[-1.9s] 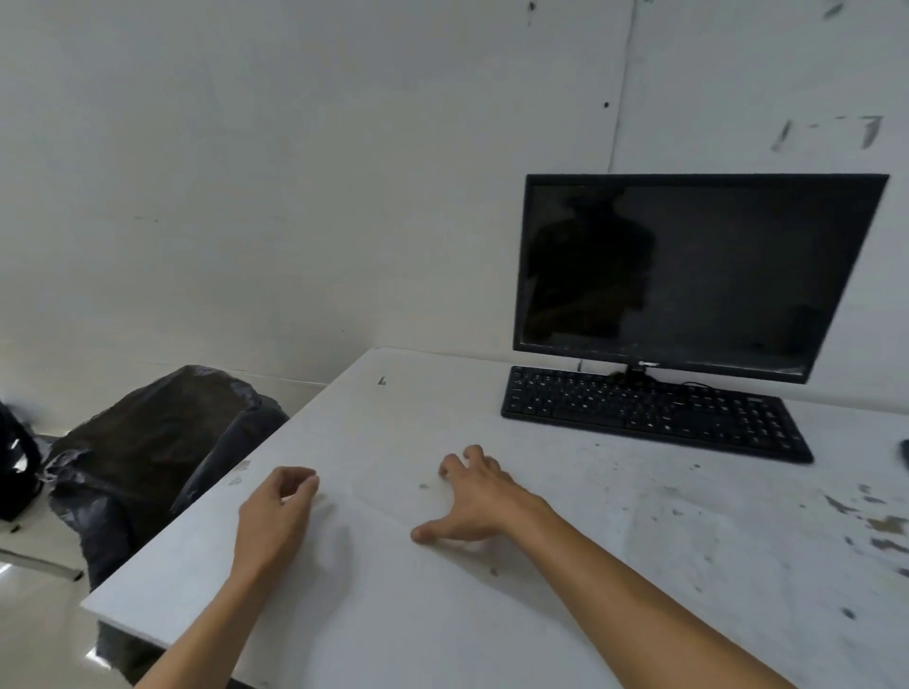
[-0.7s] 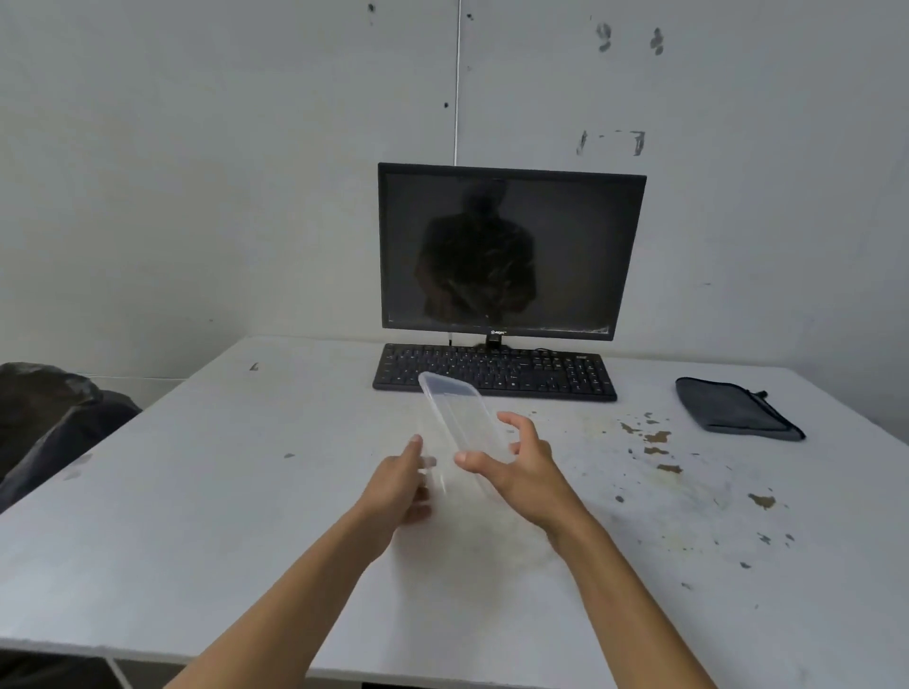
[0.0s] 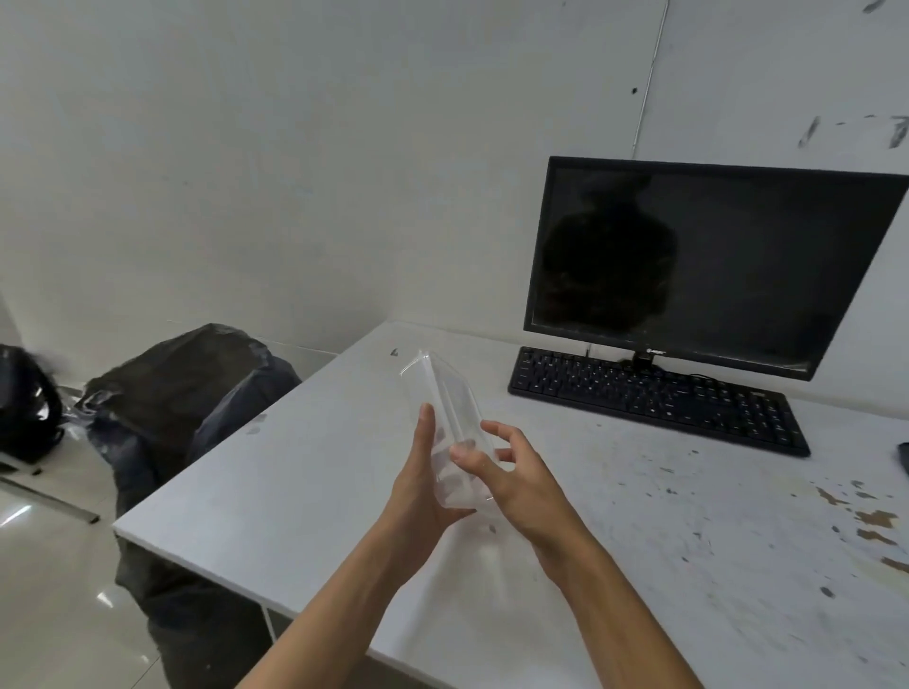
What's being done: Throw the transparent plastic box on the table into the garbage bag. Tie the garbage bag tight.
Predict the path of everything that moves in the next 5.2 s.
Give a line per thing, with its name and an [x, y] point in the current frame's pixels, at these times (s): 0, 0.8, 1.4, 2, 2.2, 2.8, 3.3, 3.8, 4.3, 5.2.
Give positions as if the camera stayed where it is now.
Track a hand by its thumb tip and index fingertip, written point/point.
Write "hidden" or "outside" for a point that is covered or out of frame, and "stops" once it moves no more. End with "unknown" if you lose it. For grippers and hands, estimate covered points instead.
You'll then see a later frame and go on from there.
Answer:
transparent plastic box: [447, 429] [415, 423] [314, 429] [171, 383] [213, 441] hidden hidden hidden hidden hidden
black garbage bag: [178, 433] [178, 433] [178, 433] [159, 457] [154, 448] [170, 456] [206, 433] [188, 447] [202, 444] [214, 472]
left hand: [433, 412]/[474, 427] [383, 421]/[417, 427] [211, 424]/[233, 423] [89, 434]/[117, 454] [61, 435]/[97, 449] [60, 441]/[89, 447] [200, 437]/[139, 398] [162, 425]/[175, 417] [211, 466]/[126, 417] [229, 445]/[226, 441]
right hand: [458, 449]/[478, 416] [481, 433]/[477, 424] [357, 430]/[348, 433] [180, 370]/[198, 359] [192, 398]/[216, 401] [236, 446]/[247, 442] [262, 368]/[239, 377] [193, 422]/[195, 407] [233, 376]/[234, 390] [243, 424]/[234, 421]

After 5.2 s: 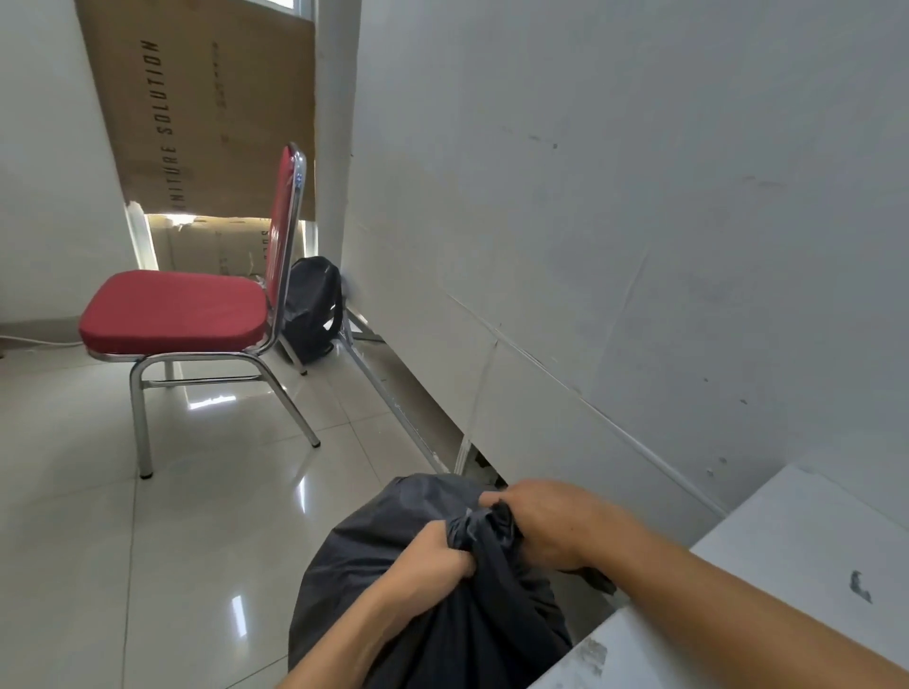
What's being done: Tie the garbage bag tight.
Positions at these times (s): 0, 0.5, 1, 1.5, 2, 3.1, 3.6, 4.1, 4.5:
black garbage bag: [440, 597] [446, 600] [435, 620] [418, 611] [435, 624] [409, 646] [407, 659] [419, 664] [421, 664]
left hand: [476, 566]/[477, 562] [502, 545]/[489, 529] [479, 563]/[481, 538] [489, 552]/[494, 553] [486, 544]/[506, 563] [442, 540]/[461, 550] [475, 635]/[430, 552] [458, 599]/[443, 609] [458, 584]/[440, 610]
right hand: [506, 535]/[495, 521] [512, 482]/[501, 466] [487, 542]/[500, 542] [497, 501]/[485, 502] [503, 535]/[497, 538] [474, 639]/[435, 542] [450, 571]/[448, 581] [468, 623]/[445, 590] [491, 600]/[485, 595]

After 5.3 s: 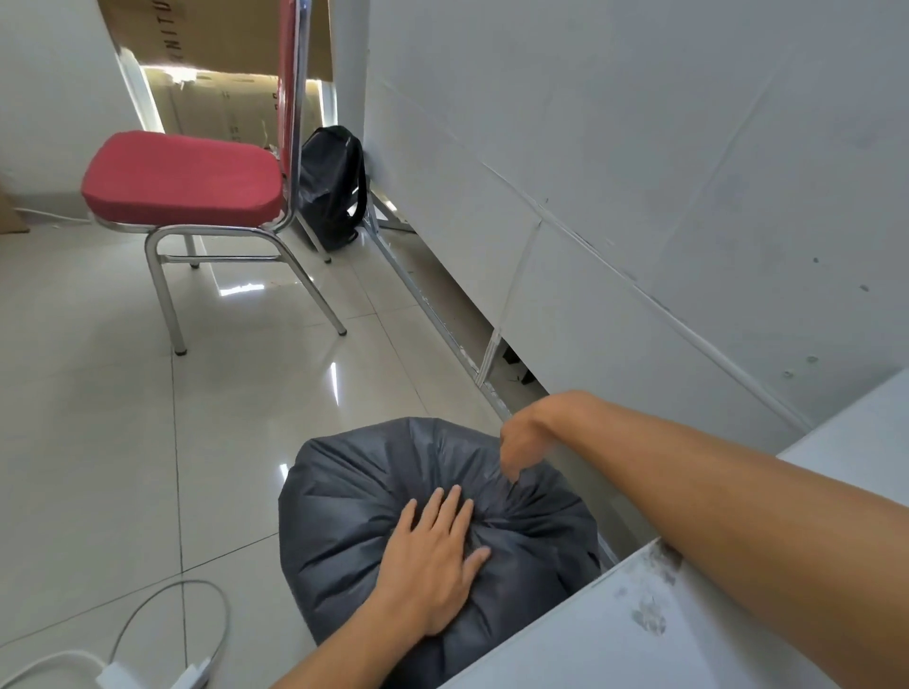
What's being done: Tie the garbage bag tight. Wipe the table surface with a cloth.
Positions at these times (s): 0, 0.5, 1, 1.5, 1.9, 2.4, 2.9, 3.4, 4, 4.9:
black garbage bag: [438, 537] [407, 522] [407, 522] [407, 522] hidden hidden hidden hidden hidden hidden
left hand: [494, 540]/[475, 495] [486, 478]/[484, 442] [596, 458]/[573, 391] unknown
right hand: [505, 460]/[513, 461] [495, 420]/[488, 424] [778, 499]/[712, 437] unknown

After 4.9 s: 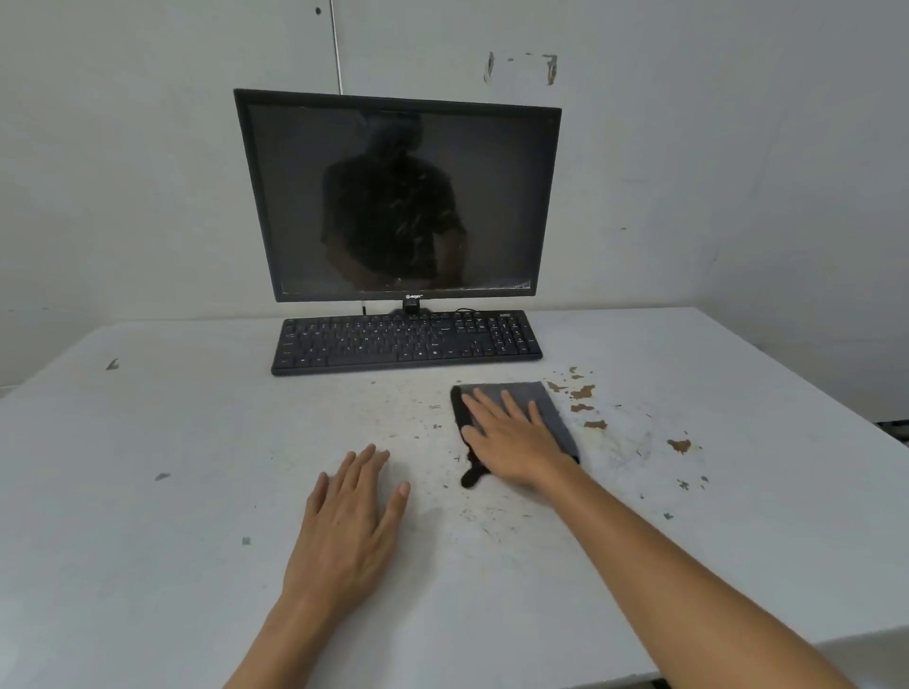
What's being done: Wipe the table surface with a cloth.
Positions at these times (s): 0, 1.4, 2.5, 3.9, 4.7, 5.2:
gray cloth with black trim: [511, 426] [688, 478] [641, 505] [682, 405] [696, 408] [579, 437]
left hand: [399, 484]/[387, 446] [500, 456]/[487, 432] [517, 463]/[500, 428] [554, 460]/[541, 433] [558, 458]/[544, 427] [535, 452]/[515, 411]
right hand: [465, 426]/[465, 392] [654, 470]/[642, 430] [633, 527]/[592, 477] [667, 401]/[658, 379] [677, 399]/[673, 378] [577, 455]/[543, 424]

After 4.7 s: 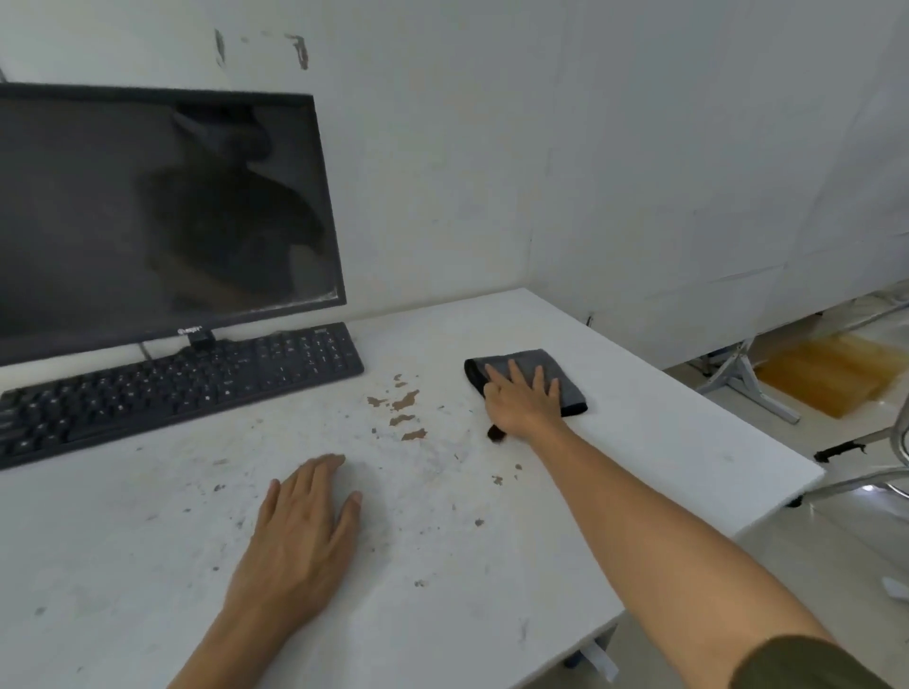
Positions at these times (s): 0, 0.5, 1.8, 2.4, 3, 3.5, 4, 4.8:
gray cloth with black trim: [525, 386] [399, 450] [403, 527] [378, 495] [559, 411] [477, 438] [437, 370] [604, 449]
left hand: [351, 489]/[343, 454] [321, 490]/[301, 444] [208, 544]/[198, 474] [281, 521]/[256, 468] [393, 469]/[381, 427] [391, 470]/[387, 445] stops
right hand: [494, 384]/[493, 363] [384, 476]/[348, 448] [404, 563]/[355, 522] [350, 526]/[316, 487] [510, 406]/[526, 383] [445, 460]/[430, 428] [401, 373]/[399, 355] [571, 454]/[558, 422]

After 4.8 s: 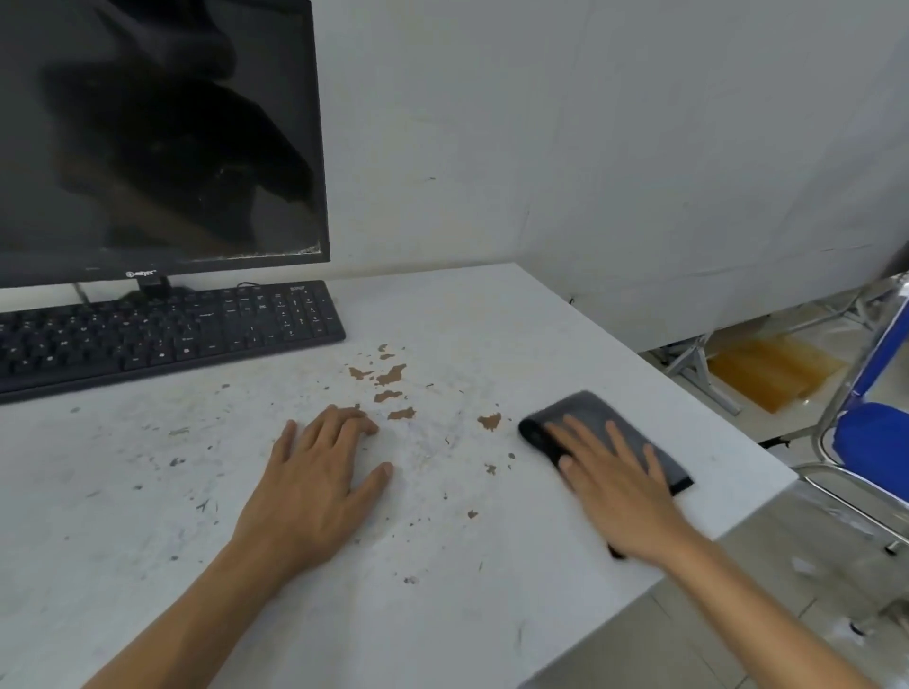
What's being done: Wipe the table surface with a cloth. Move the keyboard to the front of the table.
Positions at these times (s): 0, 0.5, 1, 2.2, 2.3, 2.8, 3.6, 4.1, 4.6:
gray cloth with black trim: [604, 449] [413, 375] [455, 418] [359, 516] [414, 447] [487, 340] [480, 309] stops
black keyboard: [159, 338] [159, 338] [159, 338] [159, 338] [159, 338] [159, 338] [159, 338] [135, 335] [121, 361]
left hand: [382, 462]/[374, 435] [371, 453]/[370, 426] [128, 559]/[129, 512] [340, 436]/[330, 481] [367, 380]/[385, 408] [462, 343]/[449, 314] [153, 433]/[174, 415] outside outside
right hand: [569, 451]/[556, 415] [375, 390]/[368, 362] [405, 441]/[392, 407] [425, 522]/[431, 453] [463, 483]/[427, 476] [527, 338]/[517, 334] [366, 359]/[354, 355] [295, 318]/[329, 300] [290, 321]/[331, 307]

